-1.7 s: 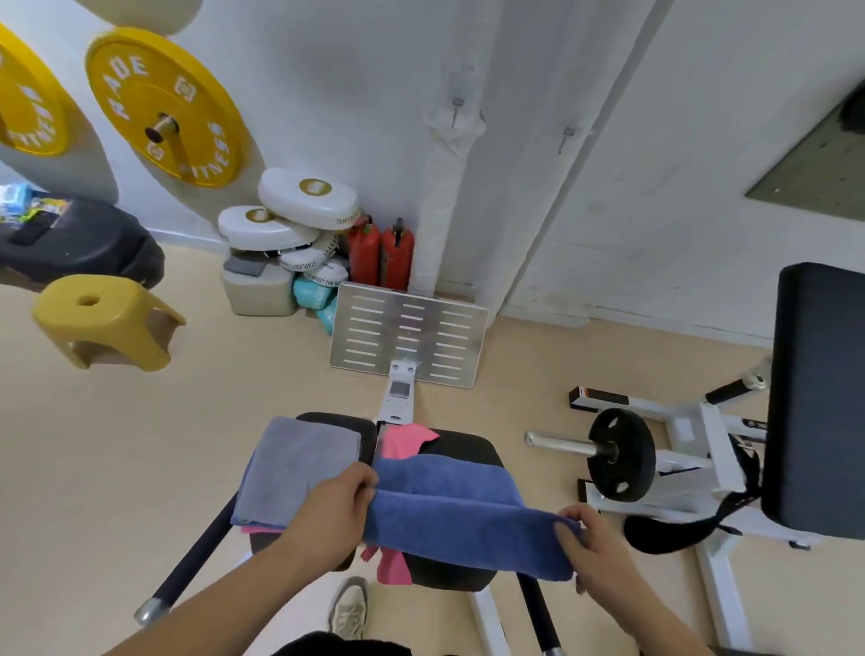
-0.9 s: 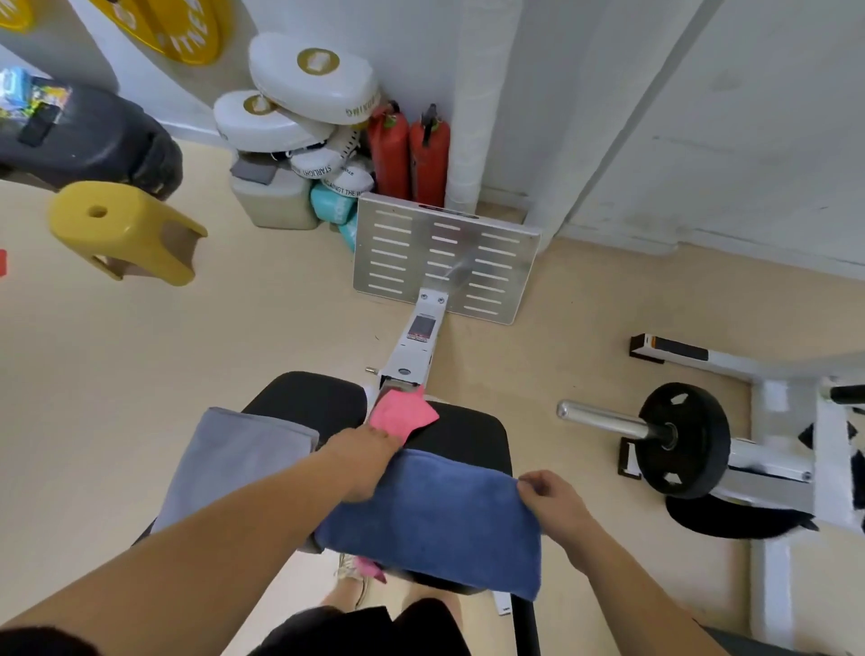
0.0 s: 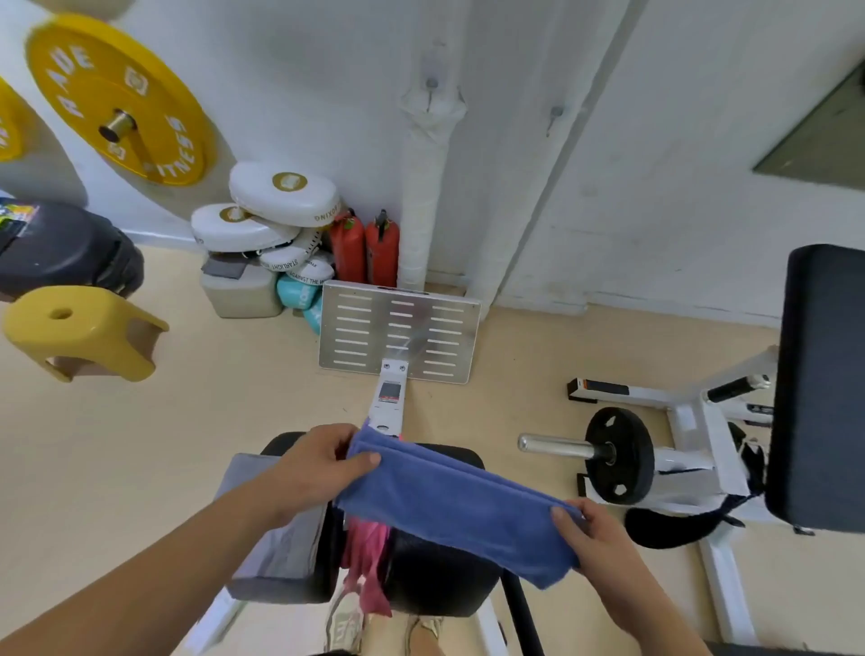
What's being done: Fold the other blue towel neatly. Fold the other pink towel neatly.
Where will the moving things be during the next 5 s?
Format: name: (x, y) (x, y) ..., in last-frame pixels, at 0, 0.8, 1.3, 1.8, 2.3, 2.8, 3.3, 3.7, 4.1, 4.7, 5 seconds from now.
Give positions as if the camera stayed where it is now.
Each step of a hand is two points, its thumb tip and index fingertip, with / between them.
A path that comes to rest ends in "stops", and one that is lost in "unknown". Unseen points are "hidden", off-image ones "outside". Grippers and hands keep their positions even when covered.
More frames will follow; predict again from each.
blue towel: (457, 507) (447, 528) (419, 556) (284, 505) (280, 510) (283, 520) (289, 523) (264, 505) (275, 509) (254, 513) (254, 513)
pink towel: (365, 555) (365, 555) (365, 555) (365, 555) (365, 555) (365, 555) (365, 555) (293, 501) (310, 501) (265, 539) outside
left hand: (377, 453)/(369, 466) (447, 518)/(469, 508) (391, 563)/(370, 506) (203, 505)/(225, 485) (215, 498)/(217, 479) (212, 575)/(249, 507) (211, 620)/(254, 529) (274, 510)/(286, 494) (252, 512)/(268, 502) (269, 543)/(289, 530) (376, 595)/(405, 521)
right hand: (549, 509)/(546, 521) (459, 500)/(447, 497) (441, 501)/(413, 498) (285, 511)/(295, 451) (279, 508)/(297, 446) (252, 548)/(271, 469) (257, 558)/(275, 478) (358, 509)/(362, 516) (359, 510)/(371, 512) (377, 552)/(381, 539) (442, 626)/(417, 590)

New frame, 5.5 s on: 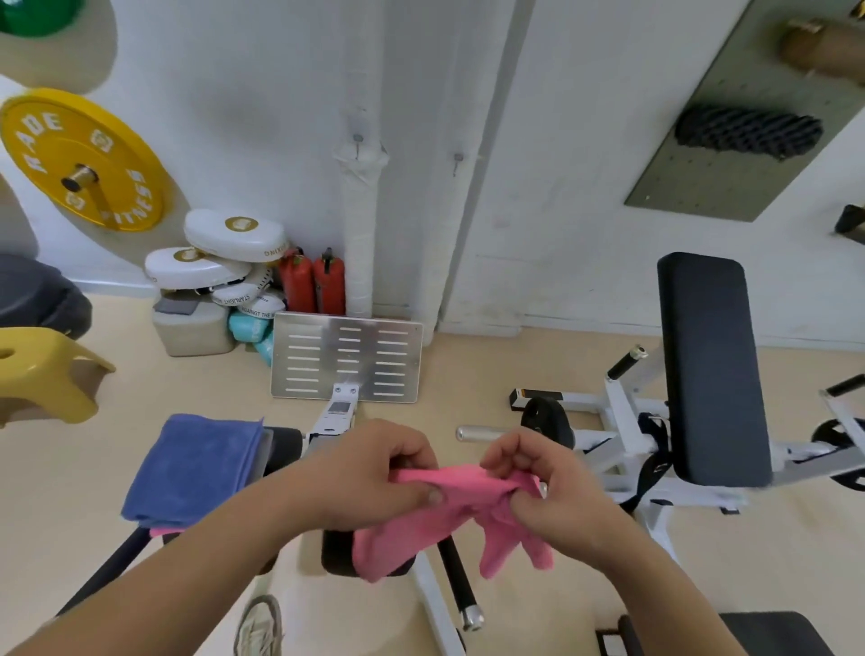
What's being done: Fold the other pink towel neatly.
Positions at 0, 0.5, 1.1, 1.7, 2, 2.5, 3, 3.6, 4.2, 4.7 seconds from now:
pink towel: (453, 511) outside outside (542, 629) (516, 638) outside outside outside outside (500, 584)
left hand: (441, 494)/(433, 489) (566, 502)/(529, 496) (432, 424)/(409, 436) (240, 368)/(257, 379) (342, 418)/(351, 447) (515, 522)/(539, 544) (531, 547)/(562, 543) (534, 555)/(573, 559) (516, 519)/(543, 527) (348, 419)/(371, 412)
right hand: (519, 503)/(488, 476) (625, 519)/(632, 539) (664, 569)/(676, 557) (690, 556)/(698, 546) (623, 502)/(616, 506) (533, 534)/(529, 497) (549, 580)/(550, 545) (550, 568)/(563, 574) (547, 630)/(536, 577) (591, 511)/(592, 511)

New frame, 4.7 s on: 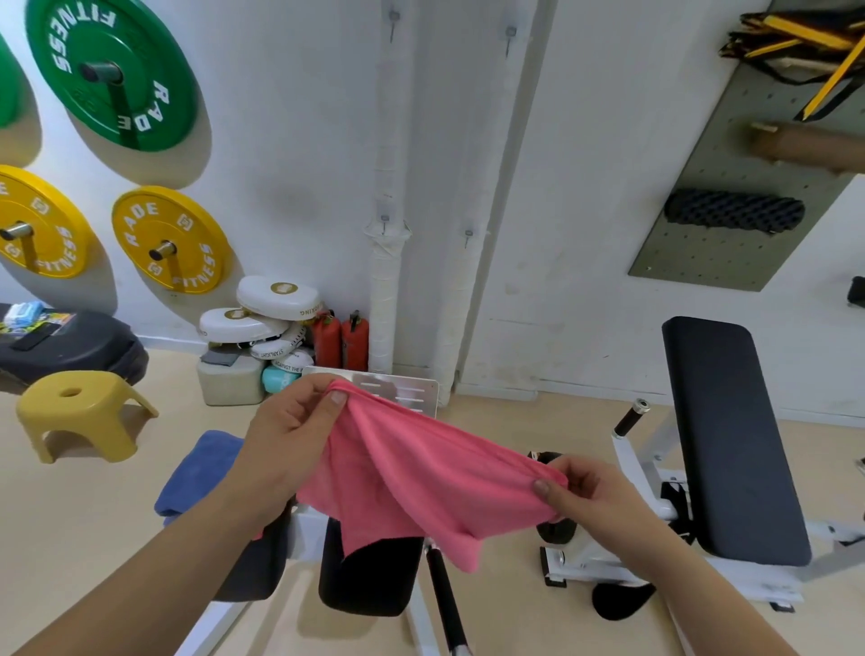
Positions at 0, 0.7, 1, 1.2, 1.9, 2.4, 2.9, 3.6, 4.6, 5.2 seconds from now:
pink towel: (419, 473) (377, 451) (363, 400) (353, 367) (383, 327) (364, 461) (377, 456) (377, 506) (349, 461) (245, 436)
left hand: (336, 389)/(353, 383) (302, 374)/(311, 366) (291, 357)/(296, 351) (285, 338)/(287, 339) (305, 287)/(311, 289) (299, 393)/(307, 394) (321, 409)/(331, 411) (302, 528)/(323, 521) (298, 420)/(293, 424) (246, 410)/(256, 409)
right hand: (530, 484)/(537, 491) (479, 441)/(474, 422) (469, 381)/(473, 379) (459, 365)/(458, 357) (486, 305)/(479, 297) (451, 415)/(445, 415) (453, 416)/(445, 413) (432, 541)/(428, 538) (404, 445)/(407, 448) (252, 407)/(249, 429)

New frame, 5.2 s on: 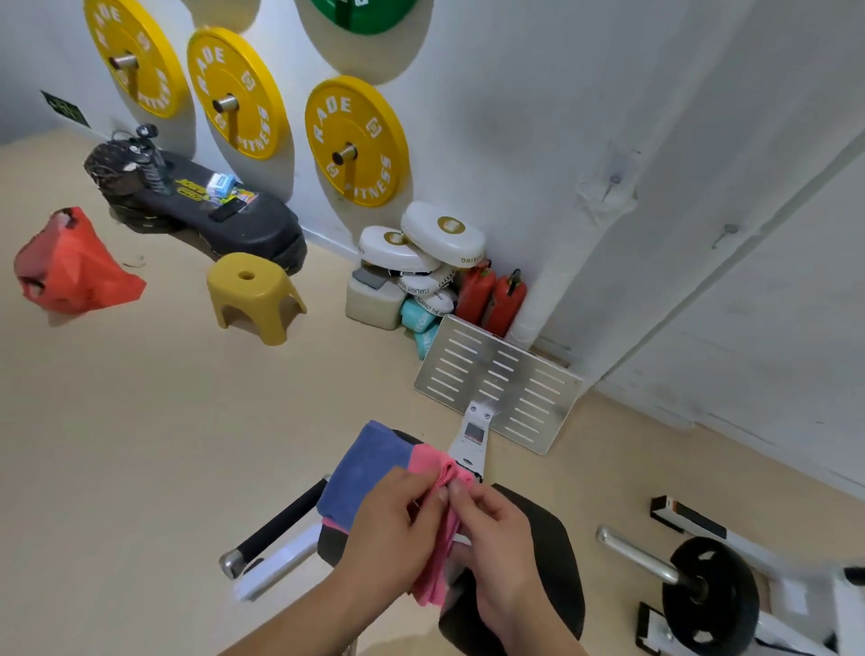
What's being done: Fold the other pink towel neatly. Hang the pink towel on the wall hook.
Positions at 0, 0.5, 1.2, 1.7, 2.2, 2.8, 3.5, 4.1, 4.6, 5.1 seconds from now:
pink towel: (438, 521) (387, 475) (377, 478) (366, 500) outside (97, 154) outside outside outside outside
left hand: (445, 485)/(457, 489) (376, 438)/(369, 417) (352, 460)/(340, 449) (358, 491)/(350, 485) outside (68, 97)/(85, 106) outside outside outside outside
right hand: (451, 480)/(438, 500) (427, 435)/(416, 438) (401, 470)/(424, 435) (389, 493)/(422, 426) outside/(54, 379) (130, 116)/(161, 133) outside outside outside outside

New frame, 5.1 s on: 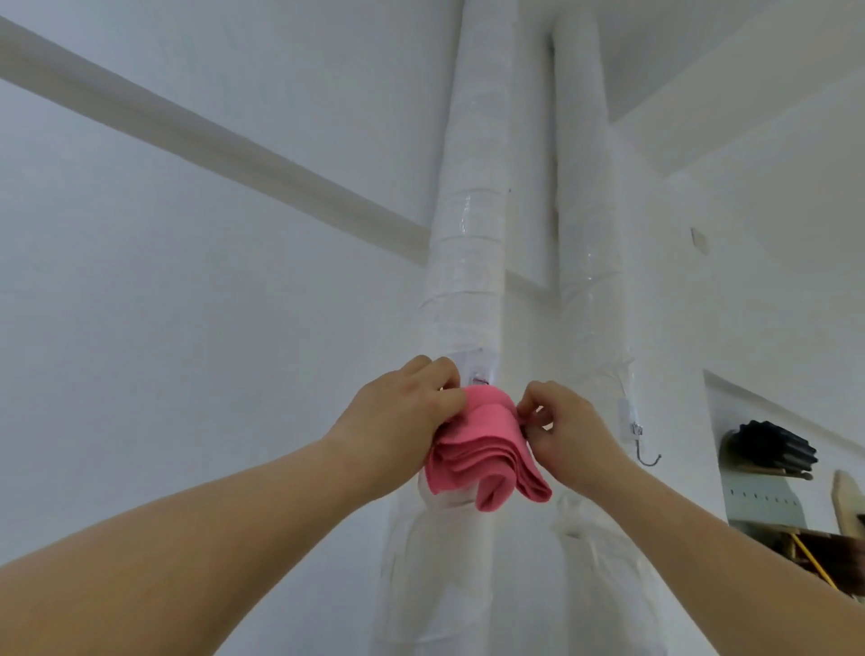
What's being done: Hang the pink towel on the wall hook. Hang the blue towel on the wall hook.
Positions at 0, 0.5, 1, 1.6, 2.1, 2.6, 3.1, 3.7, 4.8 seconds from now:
pink towel: (484, 446) (491, 452) (498, 457) (495, 455) (496, 451) (504, 445) hidden hidden hidden
left hand: (435, 415)/(454, 418) (491, 435)/(470, 425) (490, 431)/(486, 420) (480, 436)/(491, 421) (486, 402)/(493, 400) (492, 440)/(508, 435) unknown
right hand: (533, 427)/(522, 426) (503, 448)/(491, 410) (504, 433)/(494, 456) (504, 452)/(484, 429) (511, 417)/(495, 401) (550, 420)/(532, 413) outside unknown

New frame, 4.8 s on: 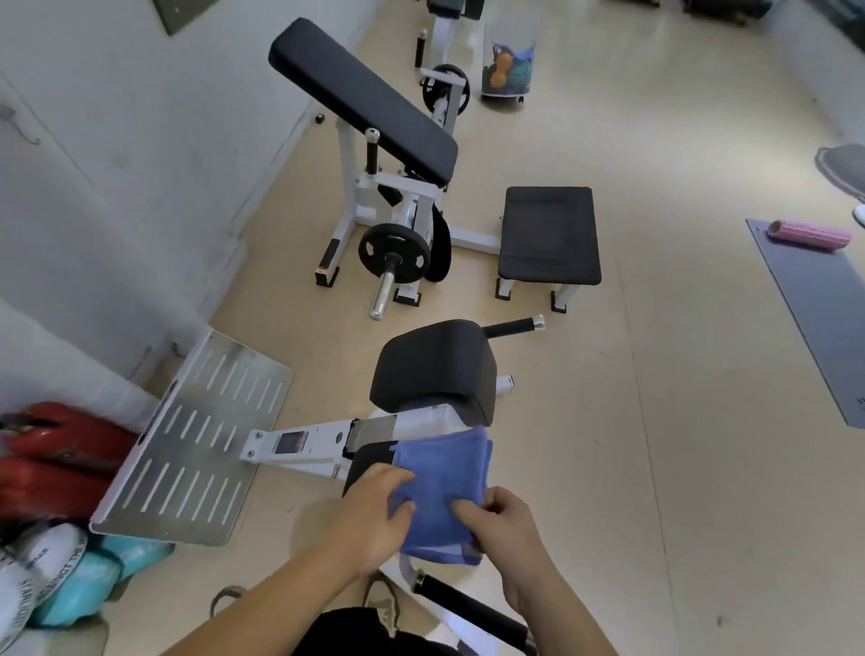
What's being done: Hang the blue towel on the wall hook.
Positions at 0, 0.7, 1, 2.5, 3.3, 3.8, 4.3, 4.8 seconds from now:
blue towel: (441, 492) outside outside hidden hidden hidden hidden hidden
left hand: (412, 502)/(417, 474) (36, 379)/(31, 357) outside unknown
right hand: (452, 511)/(475, 520) (23, 359)/(46, 313) outside outside unknown

